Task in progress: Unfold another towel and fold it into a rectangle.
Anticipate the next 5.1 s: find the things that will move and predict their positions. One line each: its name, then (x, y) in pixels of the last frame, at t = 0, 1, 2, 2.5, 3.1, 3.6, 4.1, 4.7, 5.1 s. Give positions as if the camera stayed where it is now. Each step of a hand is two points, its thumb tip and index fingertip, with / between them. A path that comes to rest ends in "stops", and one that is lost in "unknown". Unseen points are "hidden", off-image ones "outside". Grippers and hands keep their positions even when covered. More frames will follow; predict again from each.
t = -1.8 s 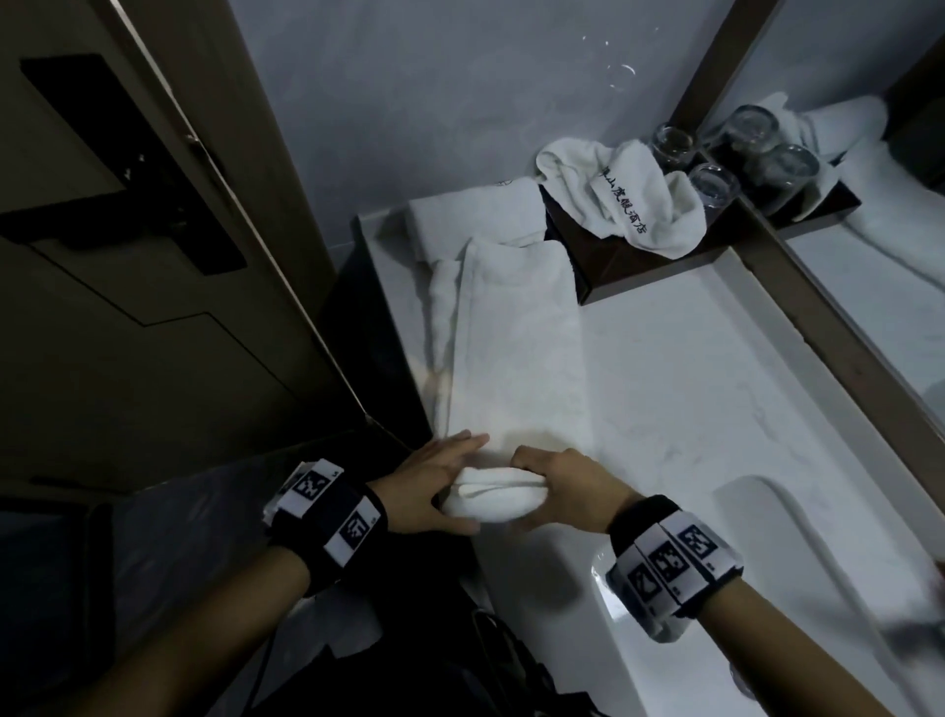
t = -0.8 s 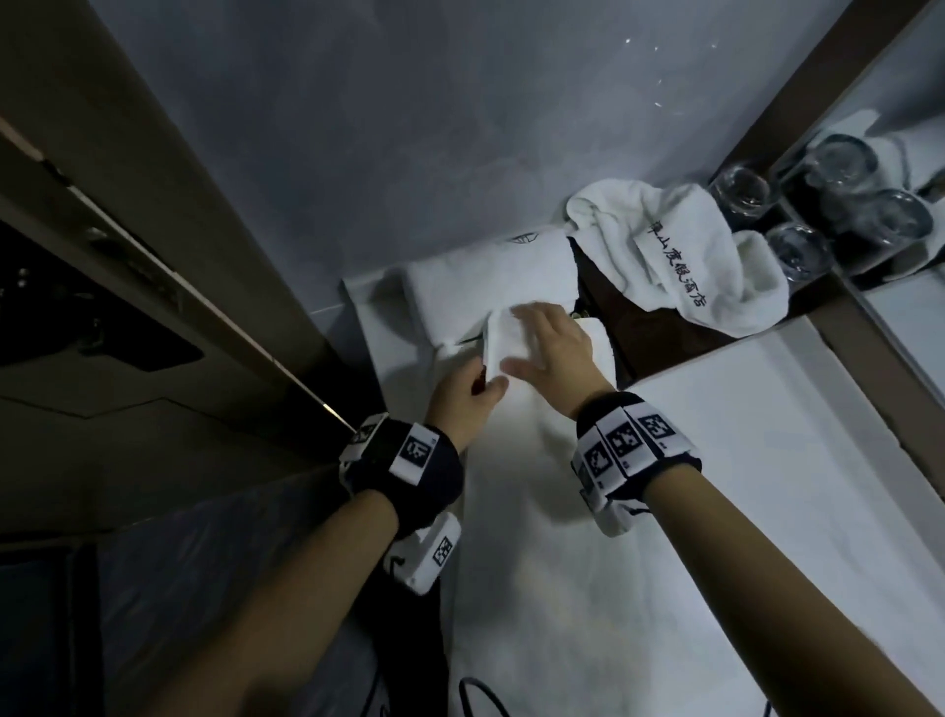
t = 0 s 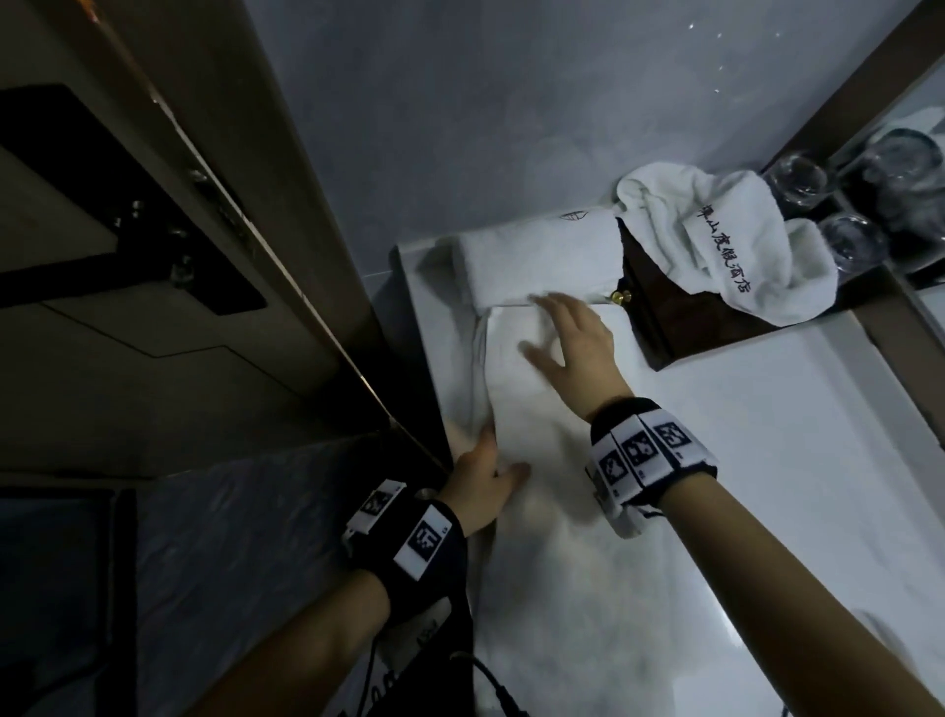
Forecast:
thick plain white towel: (569, 503) (565, 513) (576, 514) (566, 514) (566, 511) (567, 514) (574, 526) (576, 504) (574, 506)
left hand: (528, 456)/(509, 415) (527, 669)/(491, 600) (494, 674)/(517, 612) (500, 696)/(503, 633) (522, 665)/(549, 646) (495, 677)/(541, 611) (505, 604)/(500, 549) (522, 562)/(533, 533) (505, 588)/(533, 511)
right hand: (524, 343)/(537, 296) (532, 639)/(531, 523) (598, 663)/(595, 622) outside/(608, 664) (607, 588)/(617, 598) (588, 682)/(582, 620) (625, 640)/(617, 593) (625, 510)/(648, 499) (613, 523)/(658, 492)

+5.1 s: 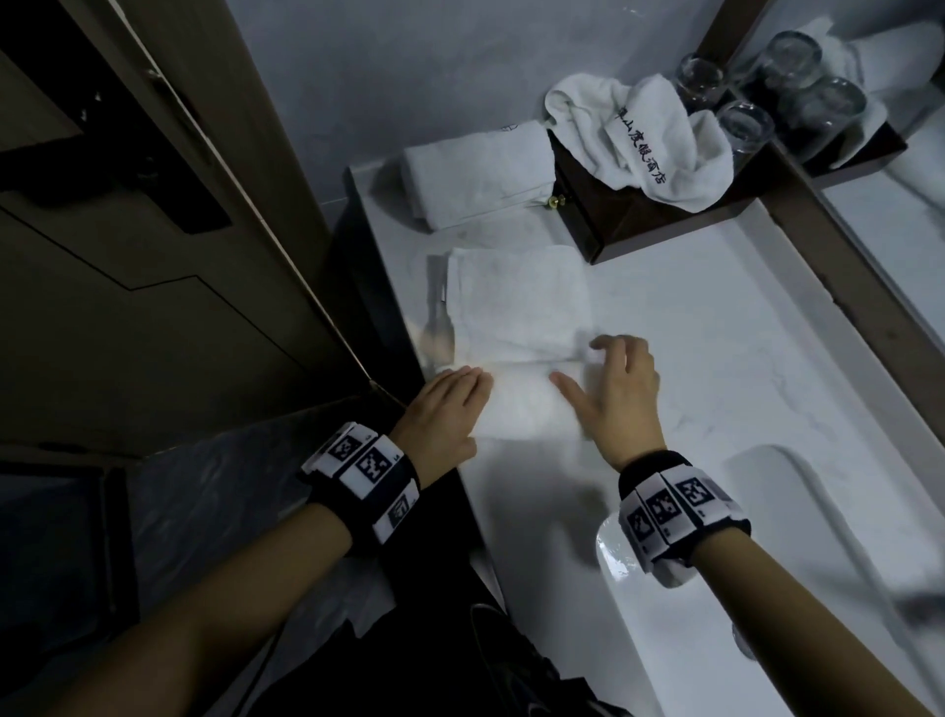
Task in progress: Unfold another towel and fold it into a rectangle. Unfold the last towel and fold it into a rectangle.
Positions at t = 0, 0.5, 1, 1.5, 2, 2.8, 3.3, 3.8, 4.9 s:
thick plain white towel: (520, 370) (522, 374) (517, 357) (507, 327) (510, 315) (514, 265) (508, 241) (516, 226) (519, 213)
white towel with red lettering: (641, 140) (641, 140) (641, 140) (641, 140) (641, 140) (641, 140) (641, 140) (641, 140) (627, 118)
left hand: (464, 442)/(485, 377) (485, 432)/(485, 364) (481, 380)/(464, 364) (461, 311)/(436, 281) (456, 380)/(478, 314) (470, 276)/(493, 220) (458, 255)/(494, 222) (473, 278)/(497, 217) (496, 220)/(511, 192)
right hand: (552, 375)/(590, 350) (564, 434)/(557, 371) (557, 383)/(559, 342) (538, 290)/(586, 293) (518, 339)/(544, 299) (526, 286)/(566, 233) (528, 240)/(576, 232) (540, 225)/(535, 243) (618, 116)/(629, 121)

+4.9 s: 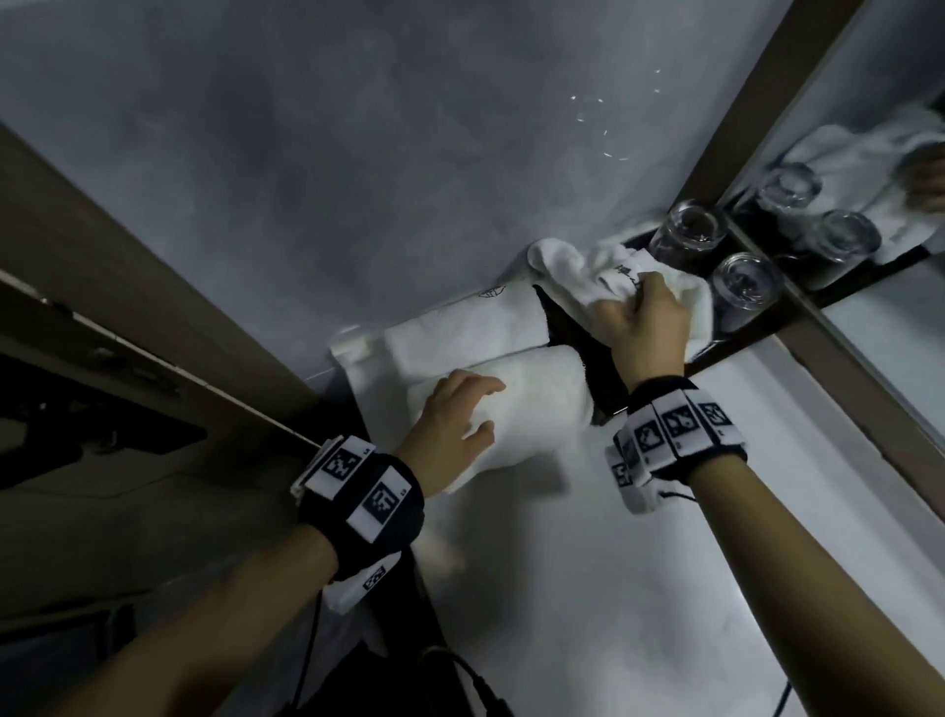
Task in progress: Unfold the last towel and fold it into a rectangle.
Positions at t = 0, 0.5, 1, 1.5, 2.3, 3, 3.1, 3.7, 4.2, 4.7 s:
thick plain white towel: (514, 407) (503, 494) stops
white towel with red lettering: (620, 288) (544, 339) (369, 587) outside (523, 662) (558, 674) (555, 645) (548, 588) (557, 605) (556, 568)
left hand: (488, 421)/(503, 387) (515, 458)/(470, 357) (271, 531)/(256, 570) outside (369, 689)/outside (387, 635)/(388, 648) (390, 603)/(388, 608) (467, 554)/(470, 503) (471, 614)/(451, 582) (415, 572)/(385, 541)
right hand: (610, 297)/(623, 296) (600, 280)/(576, 296) (409, 669)/(439, 518) outside/(477, 667) outside (671, 716)/(665, 692) (666, 636)/(666, 628) (618, 562)/(628, 510) (660, 544)/(688, 549) (661, 521)/(712, 507)

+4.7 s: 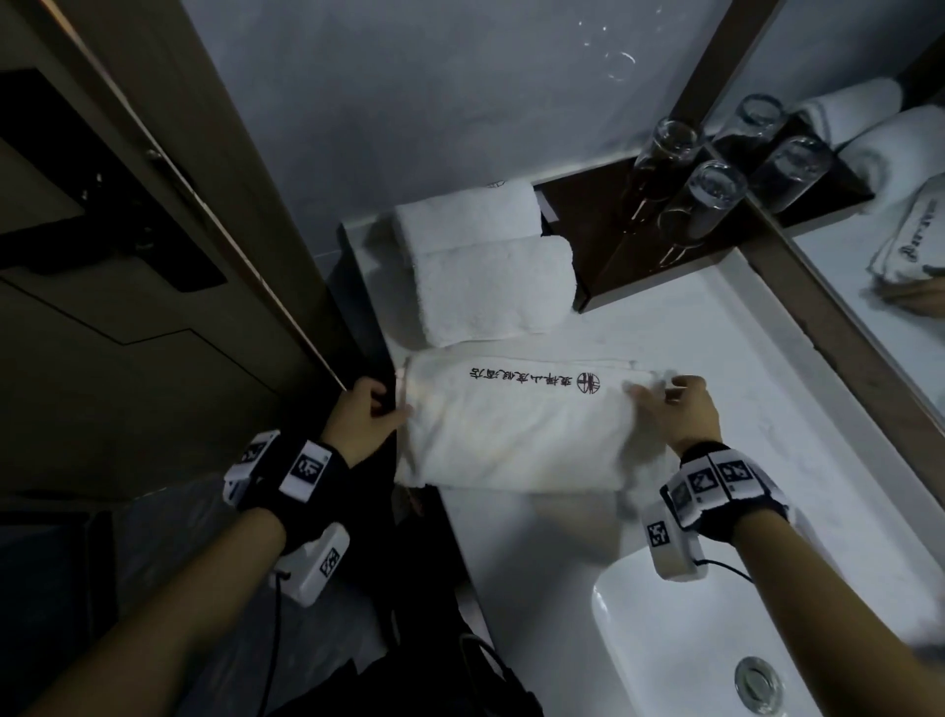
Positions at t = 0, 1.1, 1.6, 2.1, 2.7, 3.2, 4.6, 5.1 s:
white towel with red lettering: (532, 423) (533, 425) (529, 423) (517, 428) (530, 419) (534, 428) (530, 371) (520, 457)
left hand: (410, 409)/(383, 389) (412, 380)/(403, 352) (409, 367)/(401, 358) (420, 398)/(404, 407) (405, 392)/(394, 406) (439, 454)/(410, 405) (473, 413)/(494, 370) (499, 481)/(487, 468)
right hand: (626, 383)/(670, 381) (642, 376)/(652, 392) (645, 375)/(652, 377) (609, 389)/(637, 404) (650, 404)/(662, 423) (633, 419)/(652, 428) (585, 348)/(574, 303) (518, 452)/(507, 430)

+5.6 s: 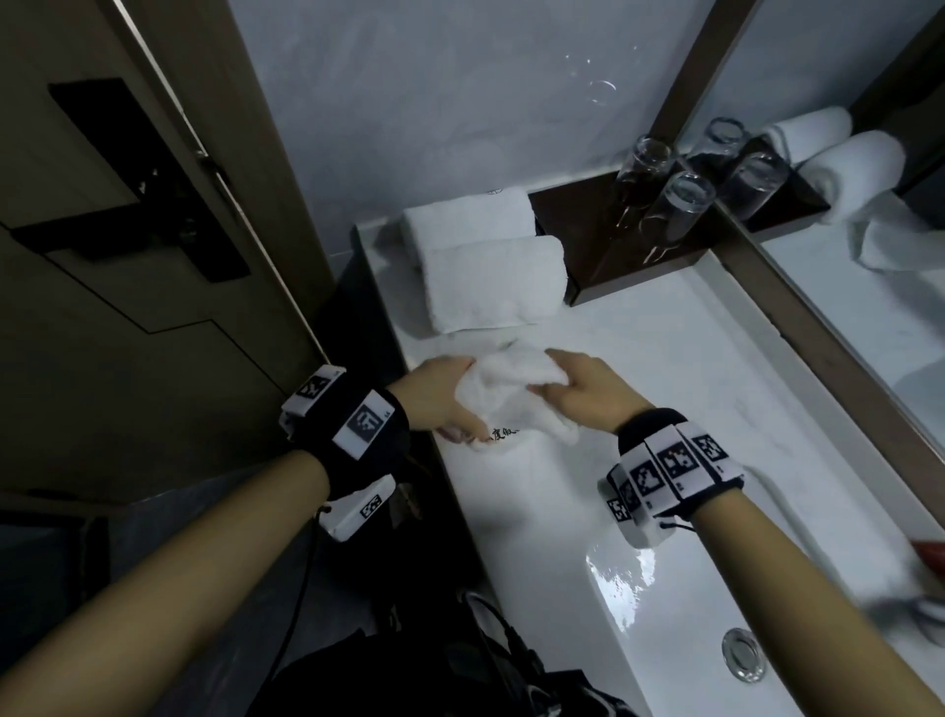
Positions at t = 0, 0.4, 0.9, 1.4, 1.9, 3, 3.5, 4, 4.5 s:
white towel with red lettering: (511, 393) (531, 202) (493, 379) (505, 442) (517, 468) stops
left hand: (492, 437)/(489, 395) (486, 164)/(504, 128) (467, 457)/(478, 406) (497, 562)/(497, 536) (438, 378)/(449, 363) (507, 519)/(513, 472) (528, 610)/(523, 546) (515, 598)/(507, 556) (488, 591)/(501, 571)
right hand: (528, 383)/(523, 375) (604, 153)/(574, 129) (545, 442)/(532, 417) (534, 509)/(542, 513) (517, 417)/(516, 373) (525, 529)/(516, 433) (546, 626)/(537, 540) (556, 602)/(545, 549) (597, 566)/(575, 559)

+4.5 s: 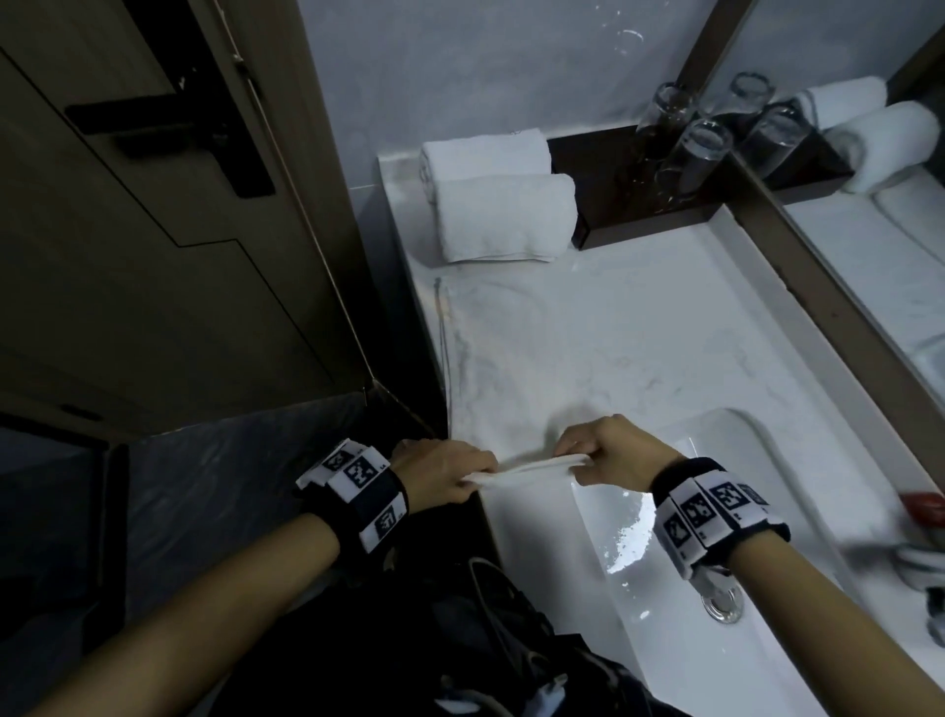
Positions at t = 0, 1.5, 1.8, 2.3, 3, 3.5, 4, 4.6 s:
white towel with red lettering: (509, 381) (506, 375) (508, 375) (509, 367) (507, 365) (512, 358) stops
left hand: (473, 486)/(488, 473) (470, 472)/(489, 457) (477, 457)/(475, 446) (470, 412)/(459, 401) (475, 433)/(480, 406) (469, 404)/(461, 389) (461, 385)/(468, 364) (464, 419)/(472, 378)
right hand: (579, 475)/(559, 467) (551, 449)/(545, 439) (556, 456)/(547, 441) (549, 410)/(574, 405) (559, 436)/(542, 405) (555, 395)/(556, 384) (553, 377)/(582, 365) (565, 383)/(551, 362)

